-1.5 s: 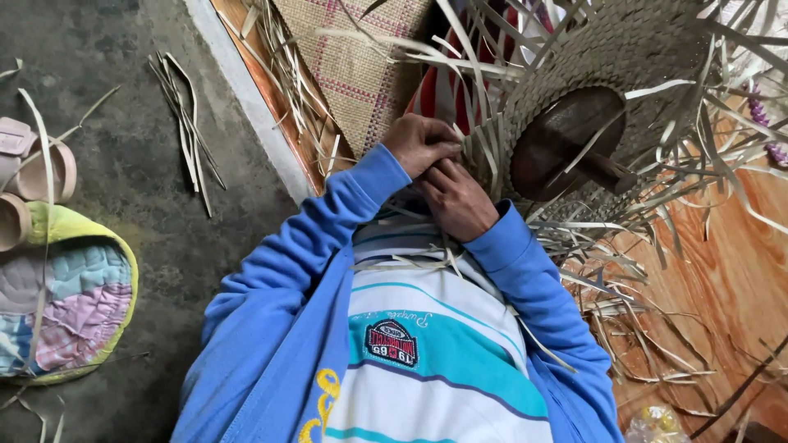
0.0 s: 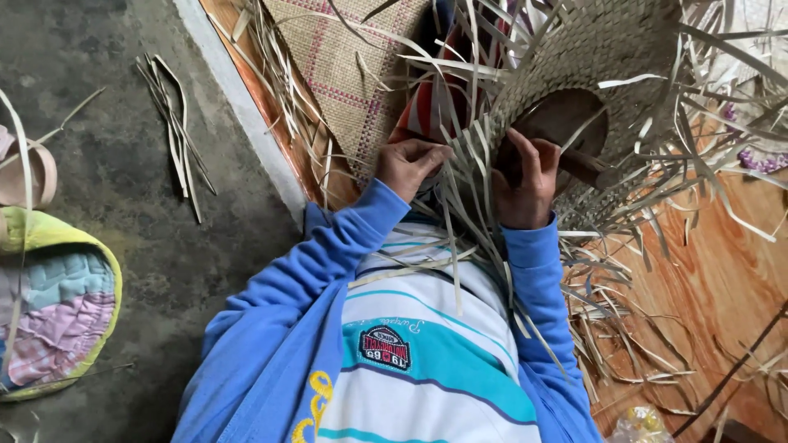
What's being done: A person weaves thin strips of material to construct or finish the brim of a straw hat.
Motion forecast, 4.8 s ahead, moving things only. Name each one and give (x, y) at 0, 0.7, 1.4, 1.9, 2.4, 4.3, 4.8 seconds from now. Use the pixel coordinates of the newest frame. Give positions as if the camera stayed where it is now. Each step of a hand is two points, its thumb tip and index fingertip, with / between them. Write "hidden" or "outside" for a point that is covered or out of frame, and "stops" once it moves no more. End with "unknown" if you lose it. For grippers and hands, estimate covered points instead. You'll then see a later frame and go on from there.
unfinished woven straw hat on wooden form: (579, 117) (625, 116) (601, 121) (532, 178) (498, 192) stops
left hand: (446, 150)/(443, 147) (449, 148)/(451, 144) (454, 146)/(454, 144) (471, 152)/(469, 145) (338, 115)/(336, 115) (221, 196)/(211, 202) (240, 182)/(239, 177)
right hand: (490, 163)/(509, 130) (530, 99)/(528, 82) (495, 181)/(483, 174) (495, 172)/(487, 160) (662, 224)/(661, 202) unknown

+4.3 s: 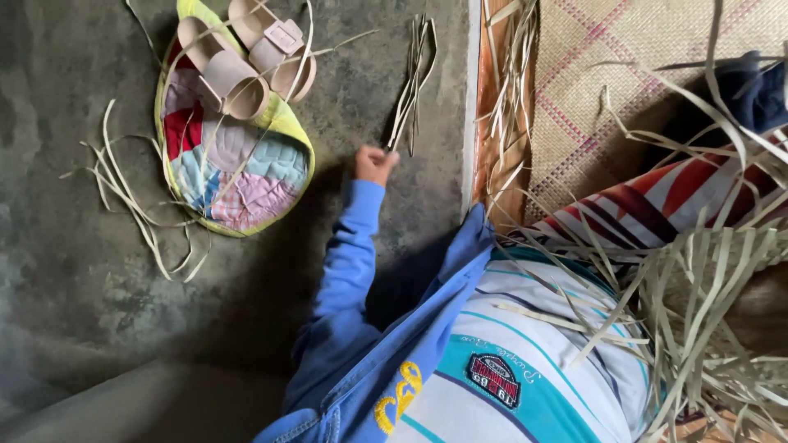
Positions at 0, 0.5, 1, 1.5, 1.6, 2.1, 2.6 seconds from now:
thin straw strip: (410, 98) (428, 103) (481, 184) (580, 276) (574, 267) (624, 319) (631, 270)
left hand: (392, 152)/(382, 152) (422, 150)/(422, 145) (529, 233)/(525, 221) (606, 343)/(618, 339) (607, 340)/(616, 333) (612, 291)/(612, 290) (600, 190)/(599, 183)

